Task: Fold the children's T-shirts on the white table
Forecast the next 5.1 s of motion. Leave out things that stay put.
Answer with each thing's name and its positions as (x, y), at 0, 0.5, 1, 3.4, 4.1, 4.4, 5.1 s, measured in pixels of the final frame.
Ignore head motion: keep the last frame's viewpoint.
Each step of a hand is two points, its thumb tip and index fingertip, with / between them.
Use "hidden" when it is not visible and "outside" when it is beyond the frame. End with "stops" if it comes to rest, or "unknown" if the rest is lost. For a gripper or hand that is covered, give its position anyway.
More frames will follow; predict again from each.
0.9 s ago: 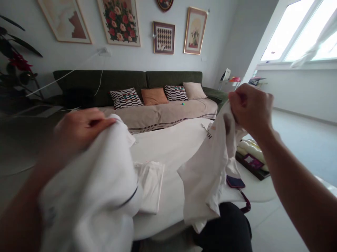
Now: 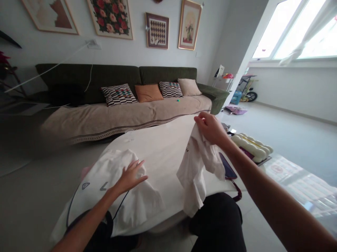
white T-shirt with colorful print: (196, 167) (192, 154) (185, 176) (169, 169) (177, 165) stops
left hand: (147, 178)/(145, 163) (156, 132)/(157, 136) (177, 158)/(182, 153) (186, 187)/(188, 187) (172, 172)/(166, 161) (171, 167)/(166, 161) (166, 148)/(162, 142)
right hand: (196, 118)/(197, 123) (205, 134)/(206, 138) (182, 156)/(179, 143) (188, 178)/(187, 171) (191, 170)/(192, 163) (186, 153)/(188, 147) (178, 144)/(180, 138)

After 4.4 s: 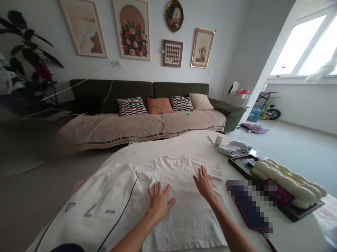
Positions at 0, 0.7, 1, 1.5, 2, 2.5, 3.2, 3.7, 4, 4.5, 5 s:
white T-shirt with colorful print: (183, 200) (183, 200) (183, 200) (183, 200) (183, 200) (184, 194) (186, 192) (184, 195) (184, 196) (191, 194) (195, 196)
left hand: (174, 195)/(169, 185) (170, 167)/(167, 159) (171, 164)/(165, 156) (172, 174)/(169, 164) (174, 217)/(167, 199) outside/(164, 241) (145, 175)/(149, 175) (144, 164)/(144, 163) (142, 171)/(142, 162) (167, 160)/(168, 153) (179, 161)/(177, 154)
right hand: (195, 177)/(198, 170) (185, 164)/(188, 157) (185, 160)/(189, 153) (166, 204)/(169, 186) (156, 246)/(159, 219) outside/(165, 230) (178, 230)/(174, 229) outside/(157, 245) (165, 251)/(158, 246) (186, 233)/(183, 235) (197, 232)/(191, 230)

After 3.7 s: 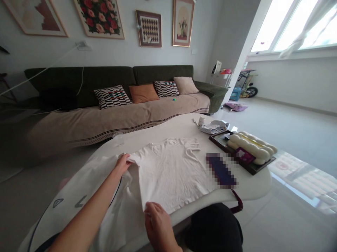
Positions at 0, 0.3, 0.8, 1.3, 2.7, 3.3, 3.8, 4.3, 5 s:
white T-shirt with colorful print: (170, 174) (169, 174) (176, 171) (179, 172) (174, 174) (173, 173) (172, 173) (173, 173) (172, 177)
left hand: (130, 153)/(131, 153) (128, 160)/(128, 151) (152, 146)/(153, 140) (164, 145)/(162, 139) (165, 154)/(163, 148) (159, 146)/(159, 145) (153, 145)/(153, 145) (164, 152)/(163, 146) (190, 149)/(189, 148)
right hand: (152, 219)/(144, 215) (152, 218)/(145, 215) (170, 201)/(169, 203) (180, 198)/(176, 198) (161, 196)/(160, 181) (158, 197)/(159, 182) (160, 197)/(161, 181) (161, 197)/(160, 181) (202, 188)/(203, 190)

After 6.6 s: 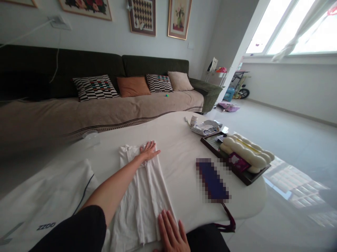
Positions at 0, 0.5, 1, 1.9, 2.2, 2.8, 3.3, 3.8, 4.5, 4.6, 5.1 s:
white T-shirt with colorful print: (143, 195) (143, 195) (139, 217) (146, 196) (146, 192) (143, 195) (143, 195) (143, 195) (144, 195) (146, 195) (141, 165)
left hand: (161, 151)/(157, 143) outside/(138, 235) outside (126, 180)/(131, 171) (128, 169)/(131, 162) (144, 188)/(139, 170) (143, 188)/(139, 171) (143, 188)/(138, 171) (132, 174)/(136, 167) (130, 173)/(134, 165) (115, 168)/(119, 162)
right hand: (154, 250)/(159, 219) outside/(157, 223) outside (162, 171)/(161, 169) (165, 167)/(165, 160) (148, 185)/(151, 170) (146, 185)/(152, 169) (144, 190)/(151, 173) (155, 183)/(156, 172) (164, 172)/(164, 161) (172, 161)/(167, 157)

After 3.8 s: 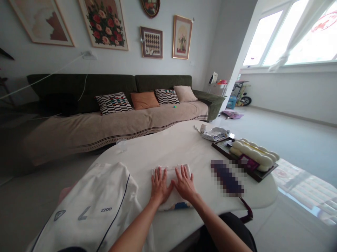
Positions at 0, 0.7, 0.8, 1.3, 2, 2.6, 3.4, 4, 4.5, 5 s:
white T-shirt with colorful print: (173, 188) (173, 188) (174, 189) (176, 160) (182, 184) (174, 179) (179, 176) (193, 144) stops
left hand: (172, 183)/(166, 169) (160, 172)/(162, 167) (158, 171)/(160, 166) (158, 162)/(159, 158) (151, 199)/(153, 192) (148, 197)/(150, 186) (152, 200)/(156, 190) (150, 200)/(154, 190) (152, 199)/(155, 188) (151, 221)/(151, 208)
right hand: (173, 183)/(176, 171) (181, 178)/(180, 170) (187, 169)/(185, 161) (197, 157)/(192, 155) (169, 179)/(176, 171) (176, 184)/(174, 179) (163, 184)/(173, 173) (186, 149)/(190, 144) (169, 184)/(170, 174) outside/(145, 244)

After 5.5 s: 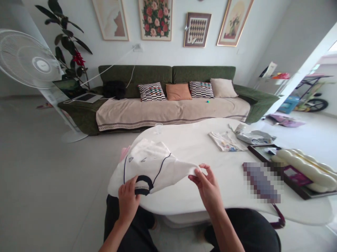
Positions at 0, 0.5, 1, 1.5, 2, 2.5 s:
white number 7 jersey with navy trim: (147, 168) (187, 148) (206, 176) (202, 171) stops
left hand: (135, 192)/(140, 178) (139, 143)/(133, 140) (168, 126)/(166, 129) (179, 166)/(179, 158) (187, 168)/(185, 159) unknown
right hand: (197, 170)/(200, 168) (304, 139)/(304, 127) (268, 127)/(270, 121) (187, 196)/(185, 180) (199, 183)/(197, 172) (217, 178)/(221, 169)

